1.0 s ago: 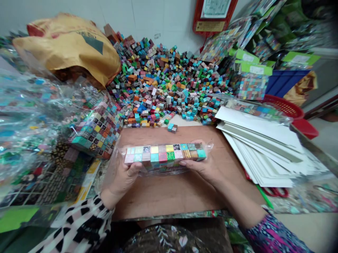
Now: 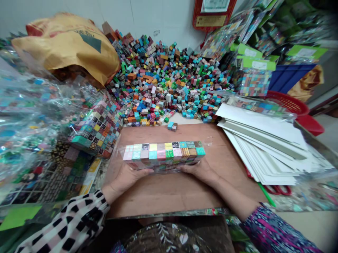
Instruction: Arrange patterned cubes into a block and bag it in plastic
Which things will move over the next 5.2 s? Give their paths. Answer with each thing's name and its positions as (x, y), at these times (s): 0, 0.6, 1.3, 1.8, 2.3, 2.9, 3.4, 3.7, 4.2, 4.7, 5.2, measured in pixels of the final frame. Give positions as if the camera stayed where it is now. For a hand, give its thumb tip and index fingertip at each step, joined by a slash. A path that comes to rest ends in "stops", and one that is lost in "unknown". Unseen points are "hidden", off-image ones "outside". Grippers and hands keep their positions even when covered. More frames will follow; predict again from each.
clear plastic bag: (164, 155) (164, 156) (164, 156) (165, 155) (165, 156) (166, 157) (167, 157) (168, 157) (169, 156) (171, 156) (167, 157)
right hand: (177, 167)/(177, 156) (182, 170)/(177, 159) (197, 164)/(190, 164) (190, 160)/(189, 161) (190, 163)/(190, 164) stops

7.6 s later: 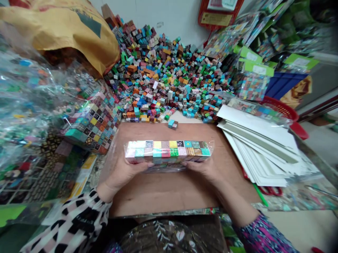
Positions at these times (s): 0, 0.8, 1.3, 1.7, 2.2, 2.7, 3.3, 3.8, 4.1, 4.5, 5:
block of patterned cubes: (167, 153) (167, 154) (166, 154) (165, 157) (165, 155) (166, 163) (167, 160) (169, 151) stops
clear plastic bag: (168, 155) (167, 155) (166, 155) (165, 158) (165, 154) (166, 162) (166, 161) (166, 156) (167, 154) (169, 156) (167, 157)
left hand: (153, 162)/(146, 159) (152, 168)/(150, 163) (151, 169)/(148, 174) unknown
right hand: (182, 163)/(181, 151) (180, 168)/(179, 156) (183, 169)/(180, 160) (183, 167)/(180, 159) (184, 172)/(180, 154) (192, 183)/(179, 164) (185, 180)/(194, 155) (183, 173)/(190, 153) (179, 173)/(188, 154) (145, 168)/(140, 153) (147, 164)/(142, 152)

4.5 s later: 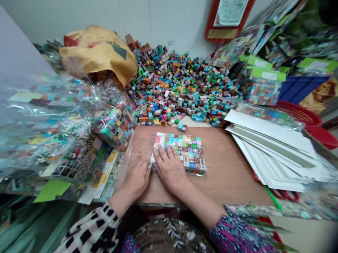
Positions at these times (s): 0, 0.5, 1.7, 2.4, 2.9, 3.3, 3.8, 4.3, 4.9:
left hand: (148, 166)/(149, 169) (149, 175)/(146, 185) (197, 181)/(206, 175) (198, 181)/(207, 170) (196, 184)/(207, 175) (199, 185)/(204, 174) (204, 178)/(210, 173) (204, 182)/(210, 168) (203, 179)/(207, 169)
right hand: (157, 163)/(153, 150) (159, 160)/(155, 149) (209, 178)/(206, 180) (203, 186)/(202, 194) (203, 183)/(203, 190) (204, 183)/(204, 191) (205, 183)/(204, 195) (205, 184)/(207, 197) (207, 183)/(206, 176)

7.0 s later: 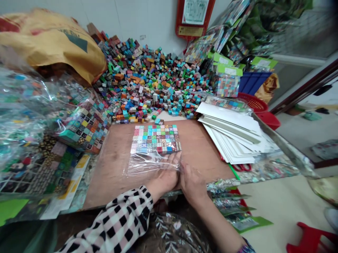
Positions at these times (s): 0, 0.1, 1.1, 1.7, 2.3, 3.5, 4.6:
clear plastic bag: (155, 149) (155, 149) (159, 150) (159, 152) stops
left hand: (178, 166)/(181, 153) (179, 167)/(181, 153) (177, 172)/(180, 160) (159, 190)/(166, 186) (133, 174)/(131, 183) (131, 171)/(133, 177) (132, 177)/(132, 186)
right hand: (184, 170)/(180, 162) (183, 168)/(181, 162) (189, 170)/(189, 177) (164, 165)/(162, 167) (149, 184)/(141, 173) (134, 164)/(129, 161) (138, 156)/(134, 159)

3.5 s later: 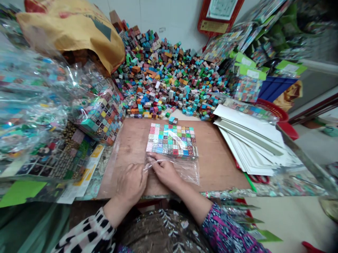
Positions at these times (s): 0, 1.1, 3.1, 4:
left hand: (145, 167)/(145, 173) (145, 172)/(144, 181) unknown
right hand: (148, 160)/(143, 156) (151, 152)/(146, 155) (185, 188)/(181, 183) (199, 189)/(199, 176)

